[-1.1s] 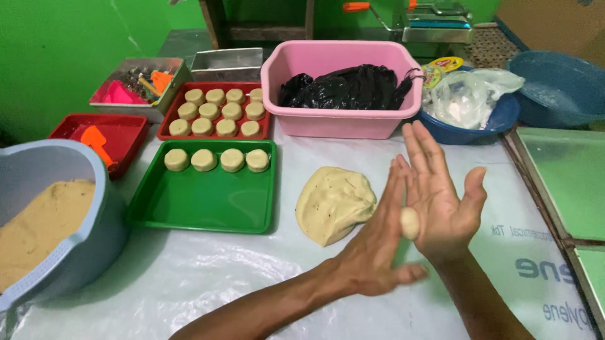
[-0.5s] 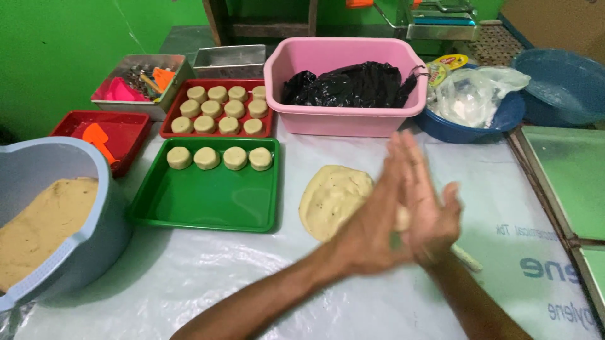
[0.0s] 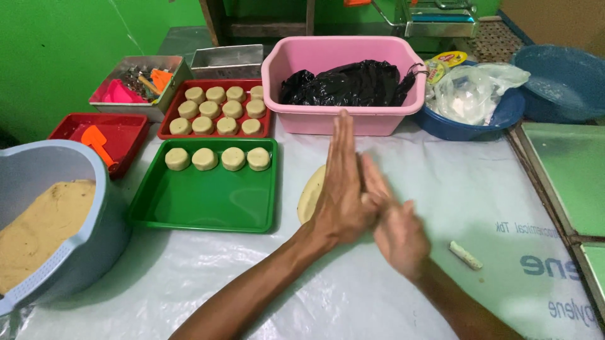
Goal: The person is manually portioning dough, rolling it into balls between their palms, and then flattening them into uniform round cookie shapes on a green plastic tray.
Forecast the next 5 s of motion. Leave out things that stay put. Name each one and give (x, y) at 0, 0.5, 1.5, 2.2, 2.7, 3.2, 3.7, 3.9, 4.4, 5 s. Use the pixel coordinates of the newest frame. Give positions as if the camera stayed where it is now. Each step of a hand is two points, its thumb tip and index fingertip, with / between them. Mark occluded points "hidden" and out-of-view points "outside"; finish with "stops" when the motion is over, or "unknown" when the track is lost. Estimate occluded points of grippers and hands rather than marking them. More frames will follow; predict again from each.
small round dough piece: hidden hidden (402, 200) (379, 181) (386, 189) (384, 188) (386, 187) (383, 185) (378, 186) (362, 178)
left hand: (383, 199)/(348, 121) (419, 228)/(387, 117) (410, 216)/(404, 156) (380, 172)/(361, 142) (390, 200)/(374, 149) (384, 185)/(368, 148) (394, 203)/(376, 152) (391, 198)/(374, 145) (382, 184)/(367, 146) (384, 196)/(376, 149)
right hand: (407, 199)/(367, 170) (419, 178)/(347, 174) (476, 153)/(421, 139) (363, 191)/(371, 161) (362, 185)/(375, 179) (365, 191)/(374, 172) (361, 191)/(368, 178) (362, 194)/(369, 166) (359, 199)/(363, 163) (367, 185)/(365, 165)

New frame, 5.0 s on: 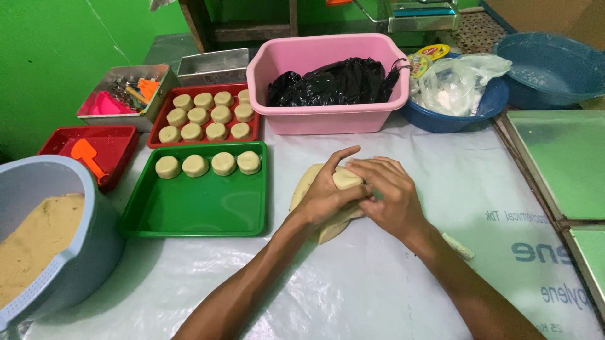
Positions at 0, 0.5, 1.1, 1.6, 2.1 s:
left hand: (369, 196)/(360, 150) (369, 201)/(349, 146) (371, 194)/(350, 147) (363, 194)/(351, 149) (339, 172)/(345, 148)
right hand: (353, 186)/(349, 166) (351, 194)/(338, 177) (350, 196)/(337, 172) (357, 196)/(341, 170) (332, 205)/(341, 161)

